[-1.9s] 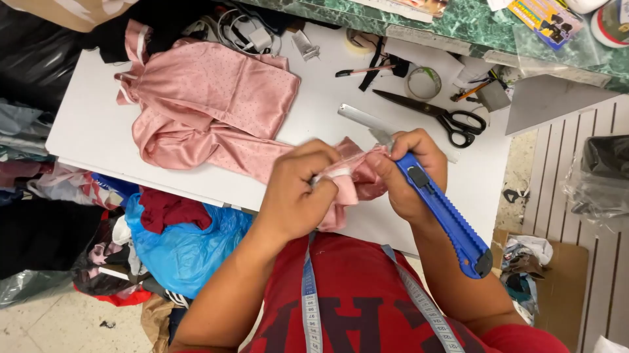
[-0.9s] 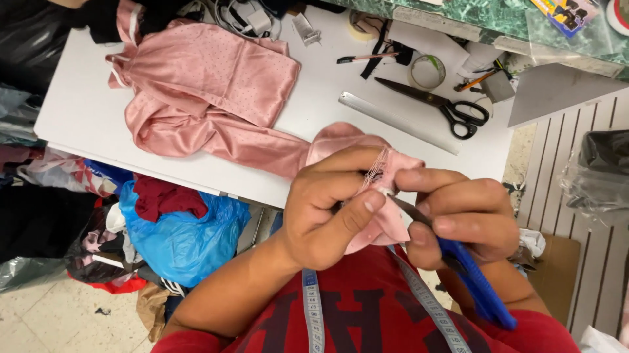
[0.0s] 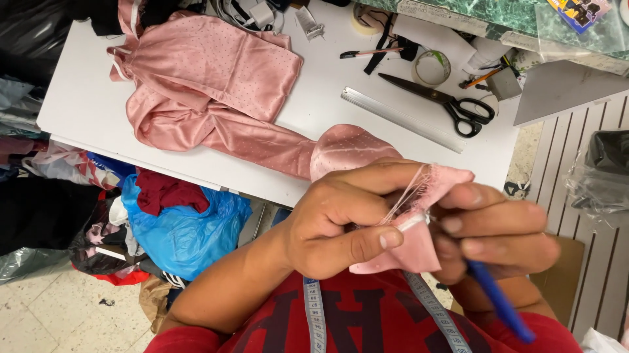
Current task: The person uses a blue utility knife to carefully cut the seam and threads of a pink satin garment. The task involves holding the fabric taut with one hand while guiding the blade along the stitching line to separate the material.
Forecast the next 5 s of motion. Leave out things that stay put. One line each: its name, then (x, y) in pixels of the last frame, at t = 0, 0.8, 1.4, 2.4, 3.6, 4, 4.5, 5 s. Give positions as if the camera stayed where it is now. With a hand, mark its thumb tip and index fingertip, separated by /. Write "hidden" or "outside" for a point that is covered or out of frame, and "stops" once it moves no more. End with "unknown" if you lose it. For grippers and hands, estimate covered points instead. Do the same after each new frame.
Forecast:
blue utility knife: (486, 284) (497, 289) (481, 284) (450, 214) (402, 214) (383, 235) (425, 270) (440, 280)
pink satin garment: (236, 114) (235, 114) (238, 115) (234, 116) (224, 112) (223, 110) (191, 116) (196, 114)
left hand: (391, 231)/(384, 250) (389, 251)/(394, 265) (372, 260)/(380, 273) (327, 167)/(328, 177) (339, 187)/(327, 205) (317, 194)/(316, 204) (321, 204)/(339, 215) (335, 219)/(333, 243)
right hand: (446, 244)/(478, 251) (444, 246)/(464, 258) (433, 233)/(445, 252) (372, 149)/(403, 147) (346, 150)/(375, 154) (319, 192)/(340, 172) (383, 236)/(411, 231) (380, 247)/(401, 246)

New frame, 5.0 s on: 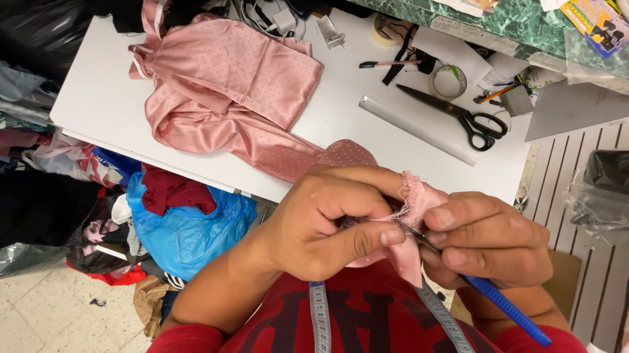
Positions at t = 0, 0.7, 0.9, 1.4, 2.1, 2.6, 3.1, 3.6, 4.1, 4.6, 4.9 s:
blue utility knife: (486, 290) (504, 299) (492, 298) (519, 309) (522, 305) (509, 293) (552, 290) (422, 193) (395, 213) (376, 212) (386, 275)
pink satin garment: (252, 118) (253, 118) (256, 118) (260, 118) (262, 118) (264, 119) (266, 116) (257, 113) (243, 111) (213, 78) (173, 54)
left hand: (400, 228)/(389, 250) (392, 251)/(376, 250) (402, 253)/(382, 254) (396, 258)/(369, 246) (391, 265)/(370, 250) (394, 263)/(369, 252) (374, 256)/(373, 256) (324, 187)/(312, 192) (317, 195)/(302, 207) (286, 196)/(300, 206) (283, 149)/(304, 166)
right hand: (421, 256)/(446, 256) (444, 265)/(471, 269) (435, 255)/(459, 262) (473, 268)/(506, 277) (463, 260)/(494, 276) (447, 254)/(466, 261) (508, 263)/(526, 257) (350, 171)/(368, 163) (338, 179)/(356, 166) (317, 161)/(353, 136) (335, 231)/(329, 227)

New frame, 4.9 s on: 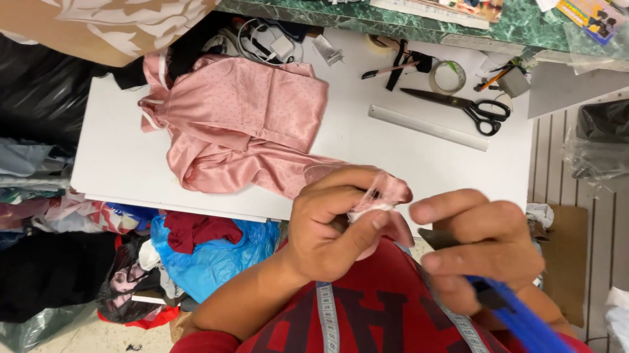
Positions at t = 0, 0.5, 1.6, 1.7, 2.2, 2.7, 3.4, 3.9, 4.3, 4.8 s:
blue utility knife: (501, 302) (476, 280) (512, 292) (509, 295) (535, 294) (516, 296) (534, 310) (497, 305) (547, 321) (499, 303)
pink satin garment: (259, 139) (260, 143) (272, 150) (272, 151) (278, 149) (285, 151) (290, 151) (281, 149) (288, 151) (279, 148)
left hand: (379, 207)/(397, 215) (400, 214)/(408, 220) (418, 233)/(415, 242) (425, 238)/(437, 259) (426, 247)/(433, 253) (437, 254)/(454, 256) (425, 275)/(460, 276) (434, 276)/(451, 273) (409, 291)/(404, 292) (413, 292)/(444, 292)
right hand: (437, 267)/(427, 263) (425, 236)/(452, 237) (464, 257)/(494, 260) (456, 254)/(480, 258) (484, 254)/(499, 254) (467, 253)/(491, 259) (499, 276)/(516, 282) (453, 262)/(476, 271) (499, 293)/(518, 294) (442, 256)/(471, 274)

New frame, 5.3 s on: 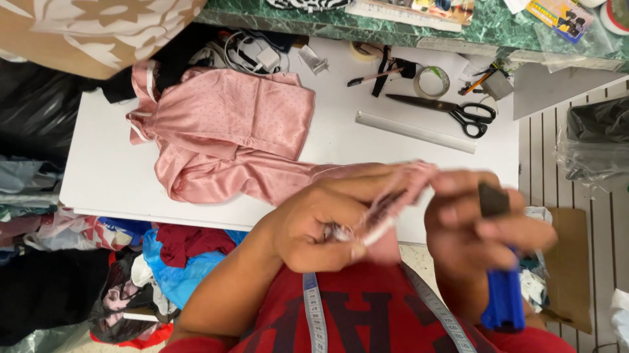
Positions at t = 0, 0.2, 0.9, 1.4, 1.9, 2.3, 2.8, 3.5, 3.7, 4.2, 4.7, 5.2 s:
blue utility knife: (502, 275) (413, 216) (415, 234) (420, 222) (440, 201) (420, 216) (445, 225) (448, 250) (457, 255) (484, 262) (498, 274) (497, 269)
pink satin garment: (250, 150) (250, 147) (238, 150) (232, 151) (236, 152) (235, 153) (240, 147) (245, 141) (244, 140) (247, 141) (257, 137) (258, 138)
left hand: (366, 247)/(368, 246) (345, 213)/(361, 214) (339, 223)/(339, 213) (331, 218)/(332, 218) (318, 206)/(312, 217) (358, 189)/(359, 194) (356, 161)/(358, 171) (377, 183)/(378, 198) (381, 189)/(373, 206) (389, 202)/(381, 218) (393, 227)/(382, 239) (395, 232)/(375, 236)
right hand: (505, 262)/(487, 229) (355, 189)/(372, 175) (353, 209)/(372, 199) (352, 206)/(366, 196) (370, 167)/(398, 156) (361, 174)/(375, 172) (391, 180)/(393, 162) (401, 206)/(417, 206) (411, 214)/(421, 212) (439, 226)/(455, 223) (465, 234)/(476, 240) (457, 232)/(472, 239)

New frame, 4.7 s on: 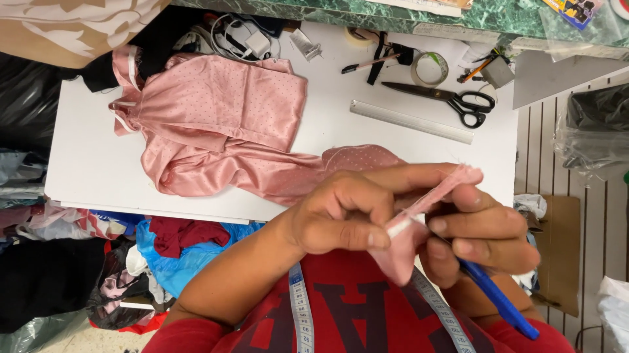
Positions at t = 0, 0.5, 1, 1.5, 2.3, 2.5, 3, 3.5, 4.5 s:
blue utility knife: (486, 286) (485, 280) (498, 294) (454, 188) (346, 203) (394, 171) (447, 125) (349, 156) (384, 223)
pink satin garment: (238, 141) (240, 142) (240, 142) (254, 139) (238, 140) (229, 138) (264, 138) (253, 137) (262, 145)
left hand: (379, 239)/(369, 249) (381, 243)/(362, 244) (374, 259)/(358, 254) (270, 171)/(267, 172) (253, 185)/(248, 193) (210, 142)/(205, 163) (258, 102)/(232, 132) (244, 71)/(211, 100) (293, 214)/(282, 224)
right hand: (454, 244)/(466, 250) (446, 240)/(462, 247) (445, 247)/(465, 265) (392, 157)/(410, 146) (334, 195)/(341, 178) (373, 156)/(374, 146) (401, 118)/(403, 112) (348, 133)/(346, 125) (341, 213)/(343, 193)

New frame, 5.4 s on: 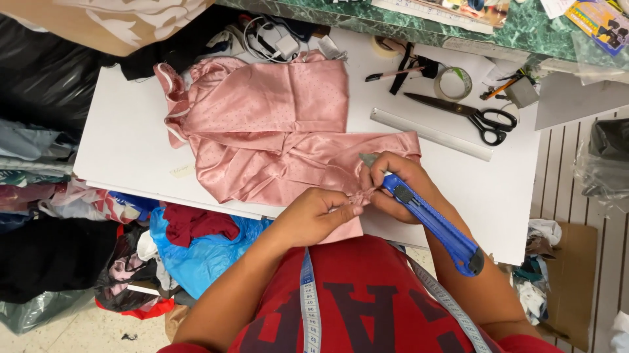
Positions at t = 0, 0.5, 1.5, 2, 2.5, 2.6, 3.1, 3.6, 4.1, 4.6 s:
blue utility knife: (429, 218) (445, 224) (500, 300) (508, 305) (544, 314) (554, 312) (533, 314) (564, 337) (542, 333) (543, 324)
pink satin garment: (283, 140) (289, 138) (298, 142) (300, 140) (307, 141) (308, 140) (306, 140) (308, 141) (313, 137) (315, 136)
left hand: (357, 210)/(348, 222) (354, 216)/(340, 225) (424, 207)/(437, 212) (450, 234)/(452, 245) (449, 254)/(468, 261) (448, 248)/(462, 260) (455, 256)/(468, 267) (443, 276)/(410, 279) (443, 282)/(476, 296) (442, 283)/(456, 295)
right hand: (362, 192)/(371, 183) (374, 204)/(390, 188) (452, 247)/(490, 249) (460, 246)/(484, 259) (499, 268)/(528, 277) (518, 273)/(539, 281) (481, 258)/(514, 278) (514, 288)/(541, 308) (499, 280)/(519, 299) (480, 268)/(509, 290)

